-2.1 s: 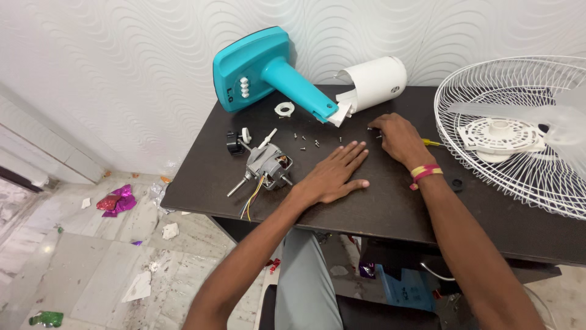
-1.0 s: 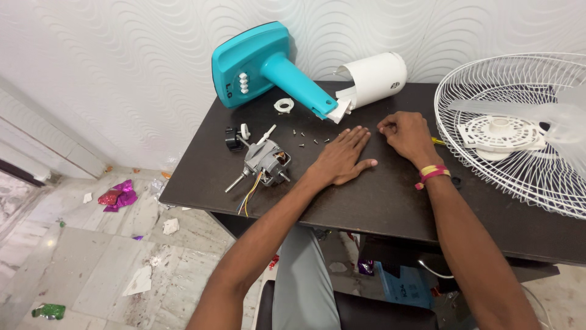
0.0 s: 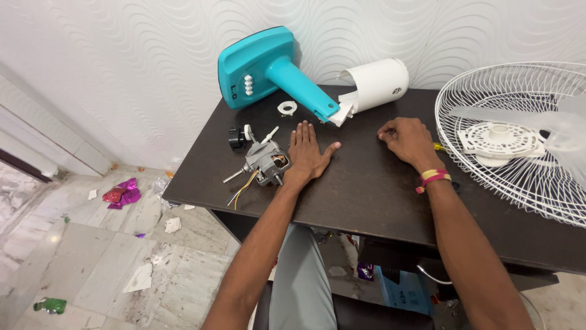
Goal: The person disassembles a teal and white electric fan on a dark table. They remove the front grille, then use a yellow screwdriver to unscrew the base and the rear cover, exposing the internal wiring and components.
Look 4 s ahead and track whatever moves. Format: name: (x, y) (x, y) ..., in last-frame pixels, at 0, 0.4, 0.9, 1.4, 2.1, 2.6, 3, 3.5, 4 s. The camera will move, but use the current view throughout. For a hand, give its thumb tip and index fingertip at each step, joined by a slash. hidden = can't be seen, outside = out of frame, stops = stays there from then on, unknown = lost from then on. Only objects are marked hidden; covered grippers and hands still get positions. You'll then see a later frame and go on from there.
grey metal fan motor: (268, 161) (268, 161) (268, 161) (268, 161) (268, 161) (268, 161) (263, 165) (212, 173) (224, 161)
left hand: (338, 143)/(309, 123) (344, 144)/(321, 120) (344, 141)/(318, 120) (345, 141)/(319, 118) (348, 137)/(317, 115) (307, 165)/(278, 139) (272, 183)/(266, 145) (216, 191)/(217, 154) (230, 180)/(236, 140)

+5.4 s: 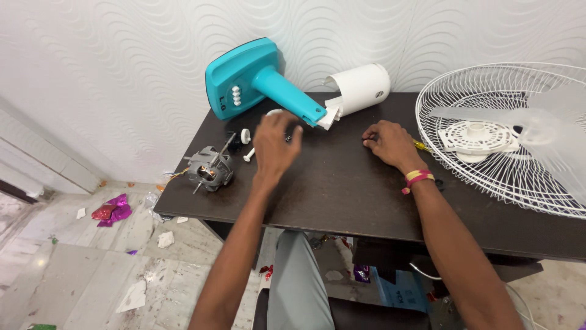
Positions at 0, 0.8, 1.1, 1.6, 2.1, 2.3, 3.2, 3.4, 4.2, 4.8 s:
teal fan base with neck: (264, 82) (265, 81) (260, 79) (267, 48) (274, 65) (278, 56) (296, 66) (273, 67) (293, 71) (336, 81)
white plastic motor cover: (360, 89) (360, 89) (360, 89) (360, 89) (360, 89) (360, 89) (360, 89) (360, 89) (385, 74) outside
long metal bolt: (319, 111) (317, 112) (318, 110) (331, 108) (344, 115) (341, 120) (315, 151) (304, 148) (309, 153) (316, 166)
left hand: (298, 129)/(295, 121) (298, 88)/(292, 95) (300, 91)/(293, 91) (315, 82)/(283, 62) (326, 95)/(294, 73) (325, 93)/(300, 72) (311, 116)/(309, 94) (293, 111)/(292, 92) (306, 117)/(306, 95) (326, 130)/(334, 105)
right hand: (366, 144)/(366, 138) (367, 143)/(368, 138) (367, 141)/(368, 136) (367, 142)/(368, 136) (368, 127)/(368, 123) (381, 122)/(380, 120) (369, 132)/(373, 100) (361, 137)/(348, 107) (433, 96)/(435, 88) (575, 107)/(579, 108)

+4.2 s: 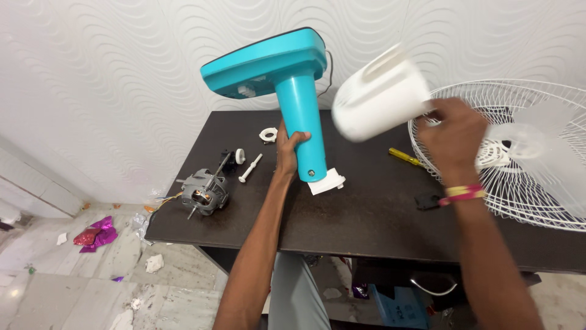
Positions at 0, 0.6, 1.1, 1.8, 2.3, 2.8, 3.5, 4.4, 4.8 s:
teal fan base with neck: (291, 92) (334, 100) (346, 109) (360, 125) stops
white plastic motor cover: (382, 94) outside outside (583, 125) hidden hidden hidden hidden hidden
yellow screwdriver: (411, 160) (411, 160) (411, 160) (411, 160) (395, 153) (401, 151) (378, 174) (372, 170) (369, 177)
long metal bolt: (311, 172) (322, 186) (327, 188) (339, 192) (344, 195) (354, 197) (354, 197) (361, 194) (359, 196)
left hand: (306, 136)/(304, 114) (326, 148)/(331, 123) (339, 149)/(341, 130) (356, 157)/(349, 137) (355, 156)/(348, 148) (341, 182)/(335, 175) (357, 189)/(356, 185) (359, 194)/(360, 187) (357, 194)/(358, 185)
right hand: (428, 114)/(430, 106) (561, 121)/(564, 122) (547, 136)/(545, 133) (417, 191)/(413, 173) (398, 176)/(403, 143) (413, 138)/(412, 118) (386, 162)/(378, 148) (370, 173)/(364, 154) (368, 182)/(359, 156)

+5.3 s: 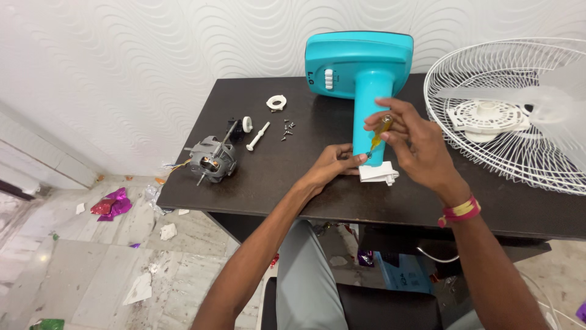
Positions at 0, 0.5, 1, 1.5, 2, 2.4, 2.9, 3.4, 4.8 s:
yellow screwdriver: (379, 134) (384, 135) (384, 136) (379, 133) (380, 132) (379, 132) (382, 138) (382, 135) (416, 148)
right hand: (380, 133)/(374, 105) (387, 135)/(379, 108) (384, 133)/(380, 109) (373, 135)/(371, 114) (372, 135)/(374, 113) (368, 137)/(368, 114) (368, 141)/(373, 120) (372, 132)/(375, 109) (397, 146)/(400, 144)

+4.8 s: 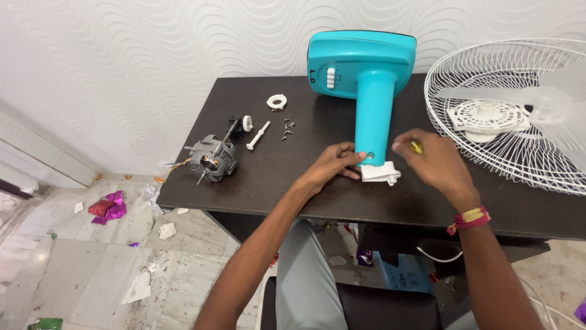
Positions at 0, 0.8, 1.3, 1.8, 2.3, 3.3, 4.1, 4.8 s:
teal fan base with neck: (372, 85) (371, 80) (367, 75) stops
yellow screwdriver: (417, 148) (405, 160) (402, 144) (386, 138) (394, 142) (406, 149) (402, 154) (394, 154)
long metal bolt: (371, 155) (371, 155) (371, 155) (360, 135) hidden hidden hidden hidden
left hand: (364, 154)/(366, 153) (353, 144)/(358, 144) (341, 139)/(353, 142) (350, 139)/(353, 141) (352, 141)/(357, 145) (348, 138)/(356, 142) (337, 135)/(347, 132) (350, 143)/(358, 130)
right hand: (398, 146)/(400, 144) (381, 158)/(387, 141) (375, 154)/(381, 123) (364, 143)/(365, 131) (365, 137)/(372, 132) (398, 153)/(399, 149) (369, 164)/(382, 132) (358, 163)/(381, 143)

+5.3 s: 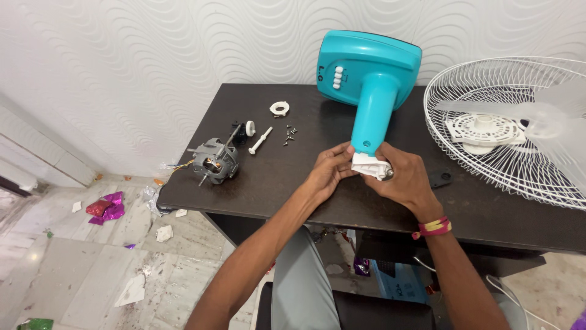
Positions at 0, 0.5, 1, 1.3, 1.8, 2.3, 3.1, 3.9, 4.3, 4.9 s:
teal fan base with neck: (375, 87) (384, 88) (380, 86) (370, 78) (353, 75) (362, 78) (358, 78) stops
yellow screwdriver: (389, 172) (386, 172) (385, 170) (388, 163) (393, 152) (440, 161) stops
long metal bolt: hidden hidden hidden hidden hidden hidden (415, 129) (417, 129) (417, 129) (381, 158)
left hand: (351, 147)/(360, 145) (345, 142)/(359, 145) (343, 142)/(358, 143) (361, 159)/(344, 126) (342, 142)/(338, 119) (346, 140)/(352, 132) (344, 142)/(355, 137) (342, 140)/(354, 140) stops
right hand: (364, 174)/(377, 159) (357, 184)/(375, 158) (364, 174)/(366, 154) (371, 177)/(362, 158) (384, 161)/(385, 140) (378, 147)/(376, 138) (367, 154)/(368, 143) (392, 146)/(388, 129) (390, 138)/(412, 132) (388, 158)/(382, 147)

